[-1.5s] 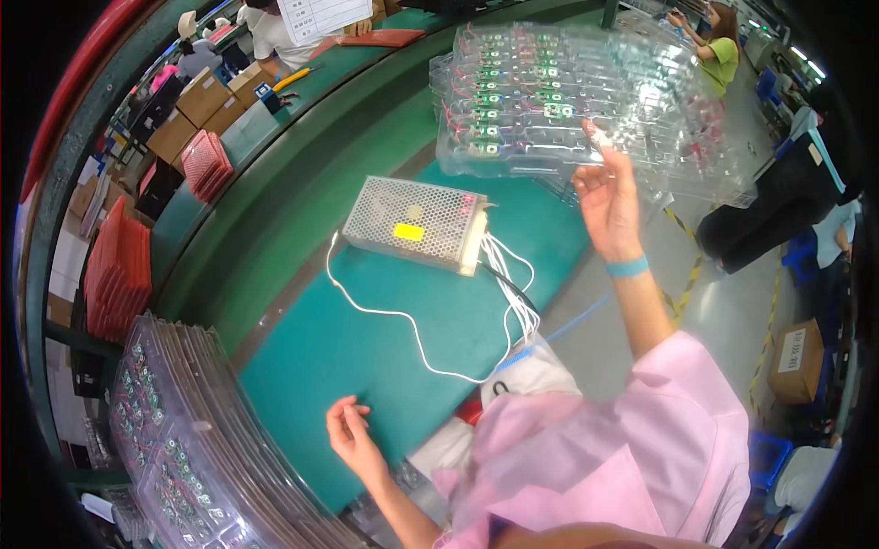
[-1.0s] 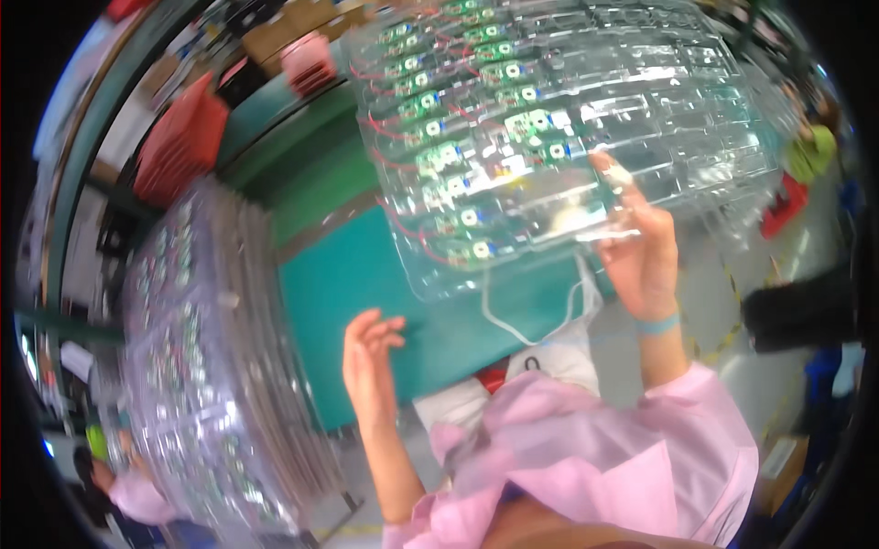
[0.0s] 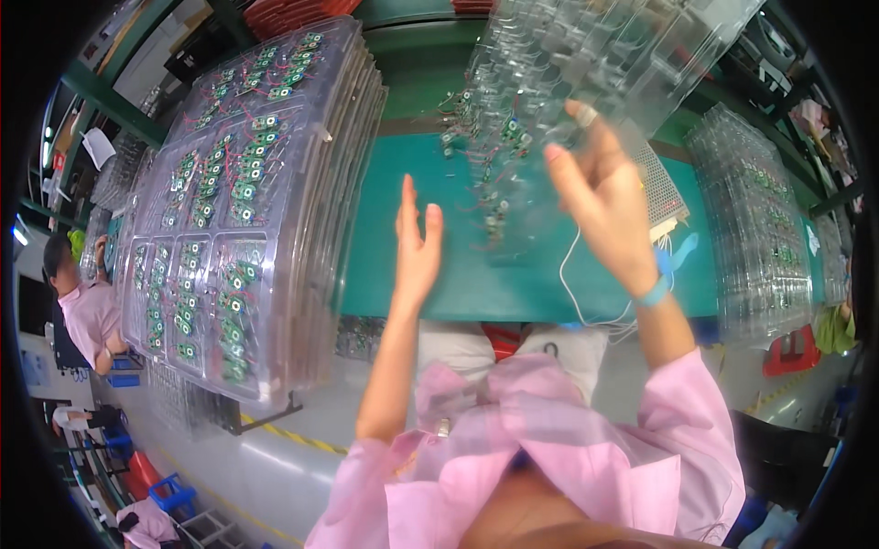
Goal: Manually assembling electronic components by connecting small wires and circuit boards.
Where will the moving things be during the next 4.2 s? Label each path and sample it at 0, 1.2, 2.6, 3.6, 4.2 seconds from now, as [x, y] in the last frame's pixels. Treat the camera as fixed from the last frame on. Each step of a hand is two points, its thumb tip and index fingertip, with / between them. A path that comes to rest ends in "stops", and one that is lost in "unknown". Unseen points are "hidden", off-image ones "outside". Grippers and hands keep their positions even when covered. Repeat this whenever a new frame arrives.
clear plastic tray: [591, 82] [633, 109] [664, 145] [668, 149] [647, 161]
bunch of green wired circuit boards: [492, 151] [462, 163] stops
left hand: [438, 214]/[410, 186] [505, 264]/[506, 230] [526, 157]/[526, 151] [512, 151]/[506, 154] [474, 146]/[463, 153]
right hand: [557, 157]/[568, 118] [610, 172]/[651, 128] [619, 212]/[656, 160] [637, 207]/[645, 223] [632, 210]/[639, 175]

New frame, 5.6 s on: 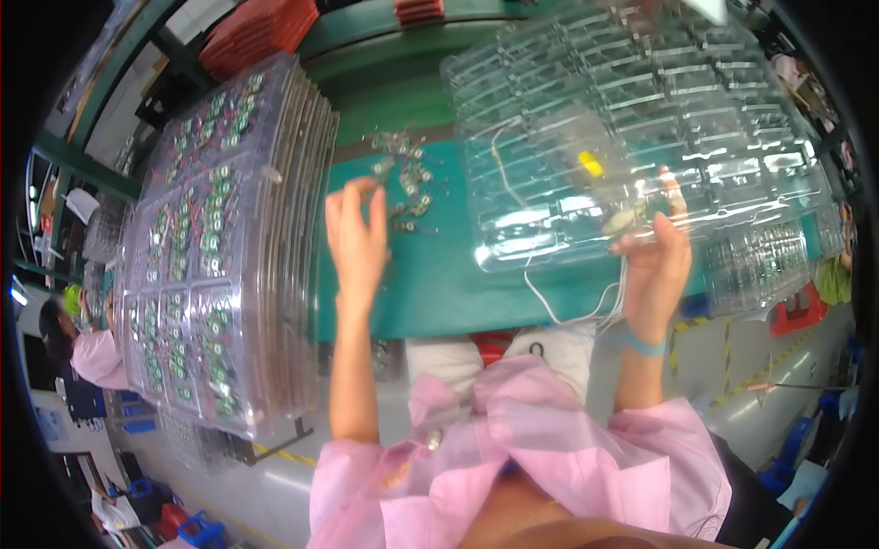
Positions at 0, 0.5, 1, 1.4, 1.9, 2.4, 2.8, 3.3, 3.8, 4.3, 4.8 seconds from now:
clear plastic tray: [625, 144] [587, 144] [517, 92] [528, 49] [515, 64] [506, 80] stops
white power cable: [526, 261] [526, 261] [526, 261] [526, 261] [526, 261] [526, 261] [526, 261] [526, 261] [531, 250] [527, 248] [422, 332]
left hand: [381, 206]/[373, 192] [422, 234]/[417, 214] [399, 257]/[427, 237] [399, 286]/[417, 276] [425, 300]/[426, 287] [421, 305]/[422, 294] [425, 306]/[430, 296] [426, 301]/[430, 290] [433, 299]/[438, 287] [449, 288]/[457, 283] [398, 280]/[428, 289]
right hand: [656, 225]/[658, 179] [703, 224]/[684, 184] [629, 123]/[605, 110] [539, 42]/[532, 51] [507, 64]/[496, 81] [473, 125]/[474, 125] [501, 99]/[504, 92] [497, 107]/[500, 97] [512, 193]/[526, 181] [531, 220]/[517, 231] [465, 249]/[460, 236]

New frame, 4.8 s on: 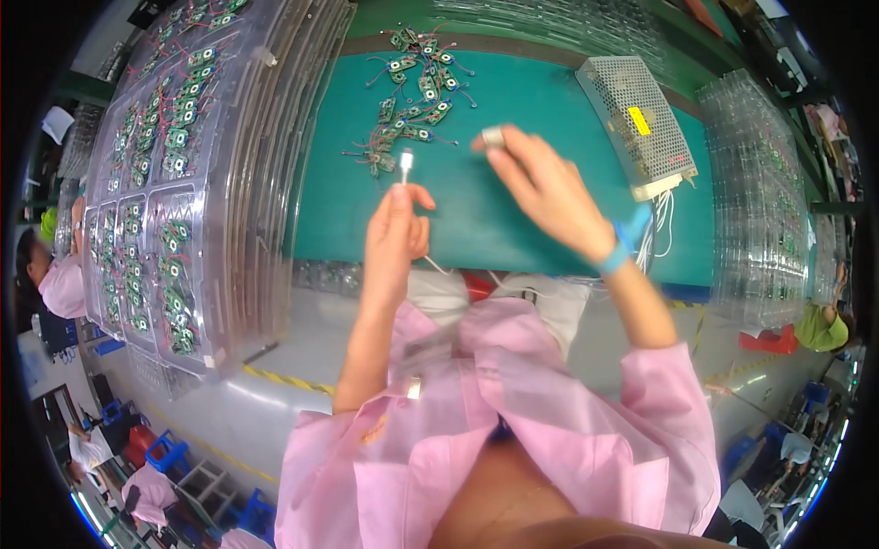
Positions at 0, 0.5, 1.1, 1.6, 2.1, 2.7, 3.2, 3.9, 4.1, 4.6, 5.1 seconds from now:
white power cable: [423, 257] [429, 266] [434, 262] [468, 279] [474, 290] [485, 293] [480, 308] [417, 270] [416, 262] [417, 264] [452, 278]
small green wired circuit board: hidden [443, 106] [506, 162] [505, 224] [505, 240] [505, 250] [501, 245] hidden hidden hidden [486, 176]
small green wired circuit board: hidden hidden hidden [419, 135] [419, 135] [419, 135] [419, 135] [419, 135] [416, 132] [443, 130] [496, 214]
left hand: [403, 189]/[436, 207] [427, 207]/[448, 201] [440, 207]/[454, 212] [471, 227]/[488, 244] [478, 242]/[493, 264] [467, 249]/[490, 246] [463, 251]/[477, 264] [403, 203]/[405, 212] [394, 188]/[398, 195] [393, 197]/[401, 204] [440, 223]/[460, 240]
right hand: [491, 168]/[487, 153] [454, 122]/[456, 105] [518, 150]/[503, 152] [513, 210]/[491, 207] [512, 225]/[490, 221] [522, 209]/[491, 215] [508, 240]/[513, 286] [495, 152]/[501, 126] [431, 142]/[424, 123] [444, 145]/[445, 130] [507, 203]/[488, 201]

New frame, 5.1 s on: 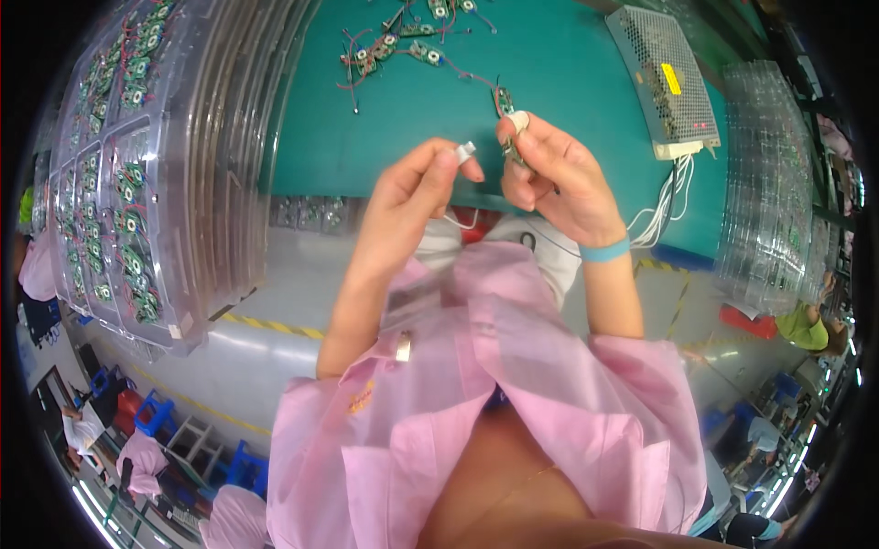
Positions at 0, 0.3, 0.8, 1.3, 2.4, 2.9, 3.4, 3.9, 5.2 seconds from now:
white power cable: [453, 221] [470, 238] [472, 243] [467, 245] [473, 263] [425, 213] [422, 221] [423, 220] [478, 244]
small green wired circuit board: [514, 151] [516, 179] [515, 187] [495, 194] [551, 191] [535, 101] stops
small green wired circuit board: [424, 54] [424, 54] [424, 54] [424, 54] [424, 54] [424, 54] [424, 54] [448, 34] [501, 193]
left hand: [445, 157]/[466, 178] [477, 179]/[492, 202] [477, 185]/[493, 217] [465, 185]/[474, 208] [453, 204]/[474, 218] [398, 158]/[408, 190] [390, 154]/[407, 184] [389, 150]/[409, 178] [453, 182]/[461, 212]
right hand: [527, 139]/[503, 135] [523, 162]/[501, 161] [517, 172]/[498, 168] [492, 187]/[476, 180] [572, 180]/[560, 222] [520, 106]/[542, 92] [498, 96]/[515, 70] [455, 54]/[466, 48] [509, 181]/[484, 190]

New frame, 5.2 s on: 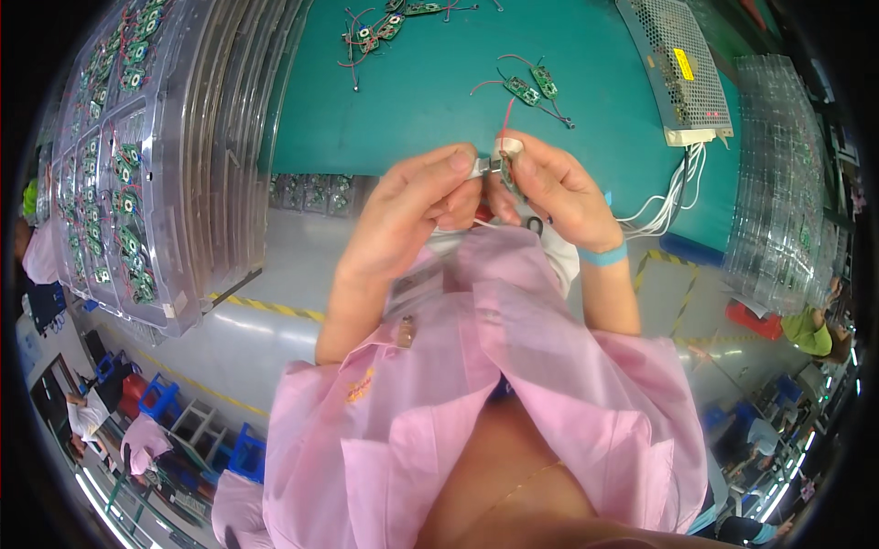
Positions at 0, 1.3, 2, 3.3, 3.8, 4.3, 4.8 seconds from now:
white power cable: [481, 222] [475, 224] [475, 214] [481, 189] [407, 173] [400, 163] [421, 178]
small green wired circuit board: [505, 169] [498, 178] [478, 149] [566, 82] stops
small green wired circuit board: [422, 8] [422, 8] [422, 8] [422, 8] [422, 8] outside [504, 63]
left hand: [456, 156]/[464, 188] [453, 167]/[485, 183] [440, 145]/[463, 164] [503, 135]/[498, 145] [378, 95]/[391, 116] [380, 89]/[395, 108] [407, 98]/[420, 124]
right hand: [514, 157]/[488, 166] [494, 170]/[481, 183] [478, 150]/[464, 171] [598, 86]/[597, 76] [506, 23]/[500, 7] outside [515, 46]/[493, 54]

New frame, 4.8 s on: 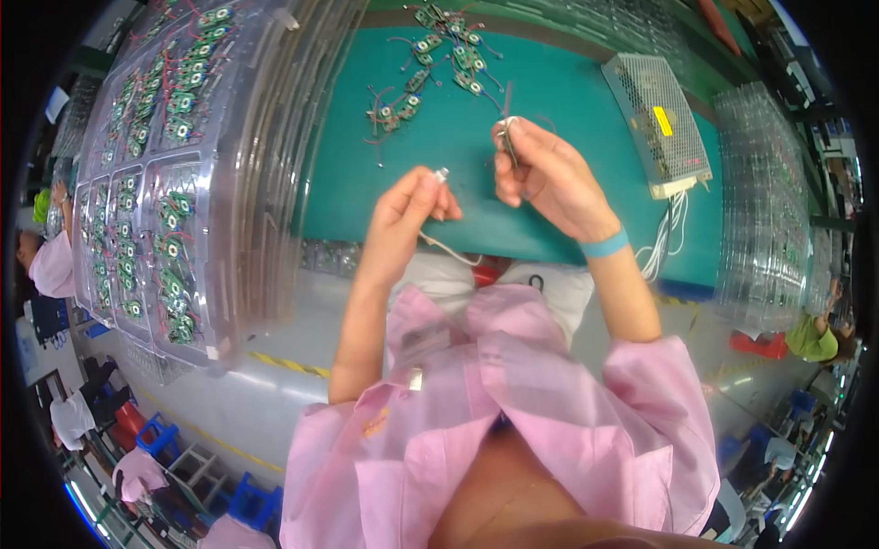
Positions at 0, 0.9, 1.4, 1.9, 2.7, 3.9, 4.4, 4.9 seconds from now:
white power cable: [439, 246] [498, 275] hidden hidden [490, 280] [489, 297] [479, 237] [431, 244]
small green wired circuit board: [510, 144] [525, 225] [519, 229] [515, 232] [510, 244] [605, 217] [571, 144] [571, 144]
left hand: [426, 174]/[437, 197] [492, 221]/[492, 253] unknown
right hand: [518, 126]/[499, 134] [527, 215]/[507, 219] [523, 218]/[505, 222] [523, 220]/[502, 224] [515, 229]/[498, 232] [615, 206]/[597, 226] [598, 148]/[602, 138] [553, 117]/[560, 102]

